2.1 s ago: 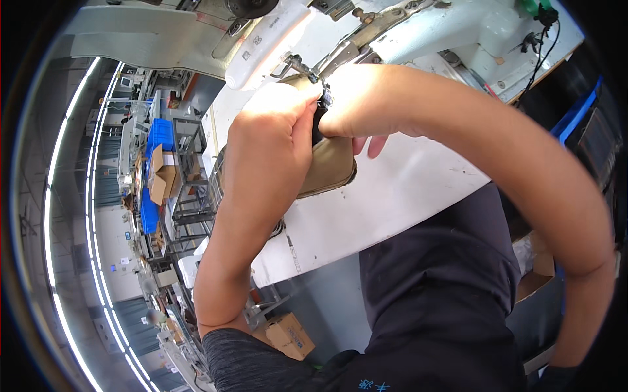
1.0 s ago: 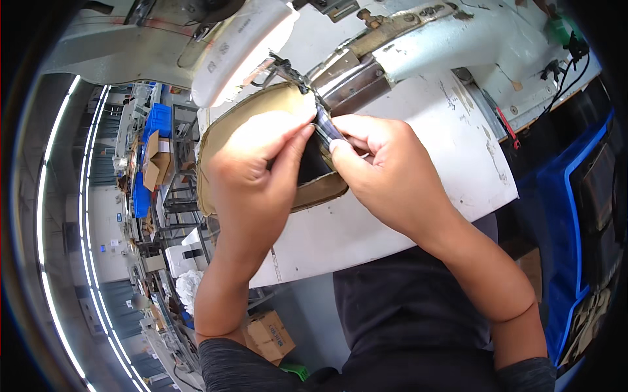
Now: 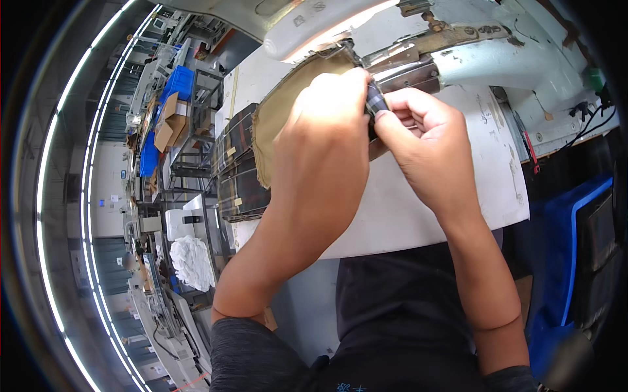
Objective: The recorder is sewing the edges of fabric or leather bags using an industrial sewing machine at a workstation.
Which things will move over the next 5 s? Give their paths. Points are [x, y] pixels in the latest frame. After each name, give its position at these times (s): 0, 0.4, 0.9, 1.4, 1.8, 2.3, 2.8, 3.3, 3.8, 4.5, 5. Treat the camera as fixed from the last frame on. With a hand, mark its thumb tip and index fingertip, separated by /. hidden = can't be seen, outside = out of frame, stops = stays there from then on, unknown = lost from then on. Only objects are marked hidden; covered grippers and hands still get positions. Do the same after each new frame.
tan fabric pouch: [289, 113] [296, 118] [271, 121] [324, 144] [300, 135] [320, 168] [364, 171] [337, 135] [334, 149] [323, 140] [309, 111]
left hand: [362, 111]/[369, 91] [371, 119]/[371, 104] [356, 115]/[350, 92] [341, 132]/[363, 92] [338, 104]/[362, 89] [350, 99]/[349, 84] [362, 93]/[352, 79] [360, 194]/[366, 179] [307, 167]/[273, 126] [296, 190]/[267, 149] [280, 145]/[259, 111]
right hand: [378, 114]/[373, 112] [395, 149]/[380, 125] [375, 117]/[363, 107] [382, 133]/[374, 130] [377, 117]/[369, 115] [376, 109]/[390, 124] [384, 110]/[387, 132] [383, 119]/[378, 113] [382, 168]/[379, 141] [390, 162]/[383, 159] [379, 113]/[371, 117]

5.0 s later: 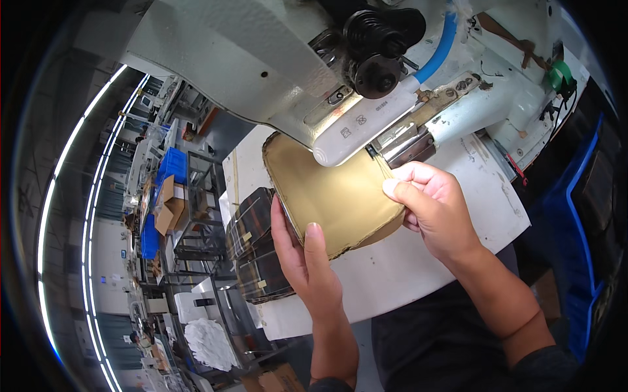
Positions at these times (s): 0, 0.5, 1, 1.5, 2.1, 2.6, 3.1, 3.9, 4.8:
tan fabric pouch: [332, 194] [337, 186] [351, 198] [339, 226] [339, 224] [340, 230] [385, 282] [413, 291] [421, 300]
small scissors: hidden [494, 166] [511, 150] [507, 187] [388, 224] [501, 161] [497, 149] hidden hidden
left hand: [310, 228]/[281, 198] [305, 204]/[311, 208] [338, 237]/[341, 248] [331, 265]/[333, 279] [327, 269]/[327, 281] [333, 270]/[334, 281] [341, 263]/[333, 247] [357, 247]/[364, 247] [384, 279]/[380, 269]
right hand: [391, 185]/[384, 189] [490, 172]/[489, 153] [520, 165]/[520, 149] [512, 182]/[504, 180] [367, 212]/[373, 220] [504, 165]/[499, 152] [505, 164]/[503, 150] [419, 234]/[417, 219] [445, 243]/[436, 234]

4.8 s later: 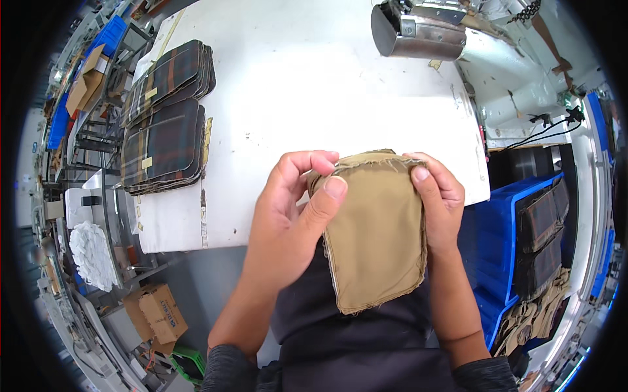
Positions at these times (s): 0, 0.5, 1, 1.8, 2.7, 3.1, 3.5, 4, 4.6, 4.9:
tan fabric pouch: [373, 230] [384, 234] [380, 237] [370, 235] [357, 199] [296, 65] outside stops
tan and plaid zipper loop: hidden hidden hidden hidden hidden hidden hidden hidden [526, 341] [516, 322]
left hand: [341, 179]/[330, 166] [356, 208]/[344, 191] [352, 205]/[343, 192] [299, 161]/[323, 166] [300, 222]/[294, 233] [257, 91]/[253, 118] outside/[281, 3] [306, 30]/[292, 20] [290, 42]/[279, 28] [279, 45]/[263, 34]
right hand: [415, 170]/[403, 156] [419, 172]/[405, 158] [416, 173]/[403, 160] [397, 155]/[381, 148] [410, 140]/[398, 133] [413, 162]/[398, 147] [409, 162]/[394, 151] [402, 158]/[387, 149] [541, 292]/[550, 292] [517, 319]/[522, 317]

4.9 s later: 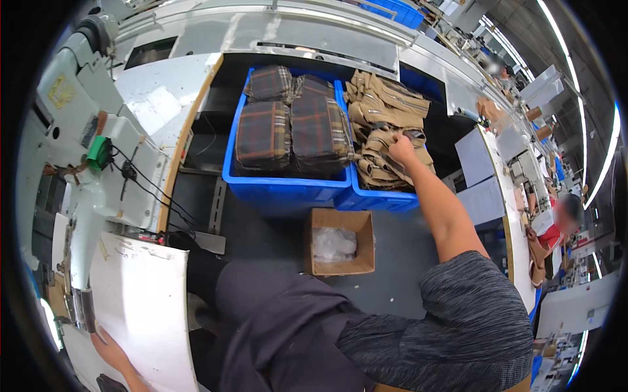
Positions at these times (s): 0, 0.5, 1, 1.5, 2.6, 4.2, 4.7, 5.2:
tan and plaid zipper loop: [394, 147] [400, 152] [339, 161] [180, 382] [176, 374] [153, 363] stops
tan panel with white label: [318, 127] [318, 127] [318, 127] hidden hidden [314, 118] [273, 132] [209, 367]
left hand: [101, 330]/[94, 333] [100, 330]/[92, 330] [136, 355]/[135, 343] [193, 378]/[196, 368] [181, 385]/[162, 379] unknown
right hand: [391, 146]/[394, 137] [399, 153]/[403, 150] [366, 124]/[358, 134] [213, 377]/[208, 376] [192, 346]/[193, 363] [298, 149]/[309, 128] [286, 100]/[281, 97] [198, 329]/[196, 331]

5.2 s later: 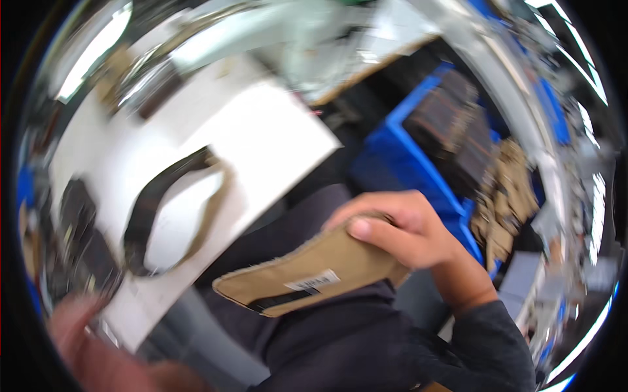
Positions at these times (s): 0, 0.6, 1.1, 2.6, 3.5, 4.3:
tan and plaid zipper loop: [177, 214] [177, 214] [189, 205] [172, 209] [188, 207] [203, 195]
tan panel with white label: [309, 274] [275, 306] [226, 304] [190, 241] [198, 247] [203, 242]
right hand: [351, 226]/[329, 224] [308, 284]/[288, 277] [247, 283]/[241, 277] [189, 207]/[199, 194] [202, 209]/[210, 195] [227, 198]/[234, 176]

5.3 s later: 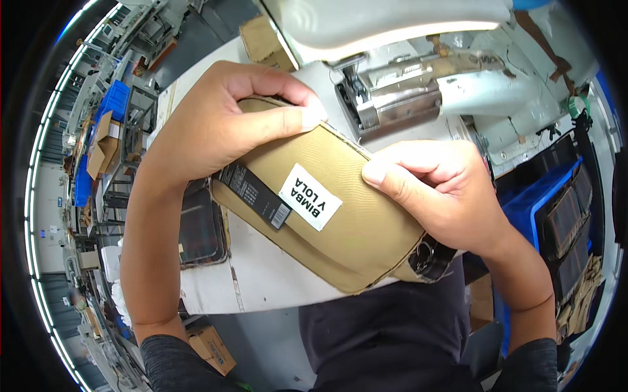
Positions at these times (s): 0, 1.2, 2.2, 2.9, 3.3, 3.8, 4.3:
tan and plaid zipper loop: [427, 260] [392, 200] [365, 165] [352, 189] [351, 183] [360, 188] [377, 209]
tan panel with white label: [319, 201] [352, 126] [328, 102] [328, 88] [330, 86] [325, 94] [331, 95]
left hand: [307, 116]/[305, 111] [344, 186]/[378, 147] [336, 129]/[352, 105] [313, 106]/[316, 94] [305, 121]/[348, 106] [327, 140]/[349, 103] [365, 125]/[362, 107]
right hand: [373, 172]/[361, 183] [400, 185]/[383, 147] [377, 189]/[357, 148] [352, 125]/[359, 171] [359, 128]/[369, 171] [352, 127]/[365, 170] [361, 136]/[376, 173]

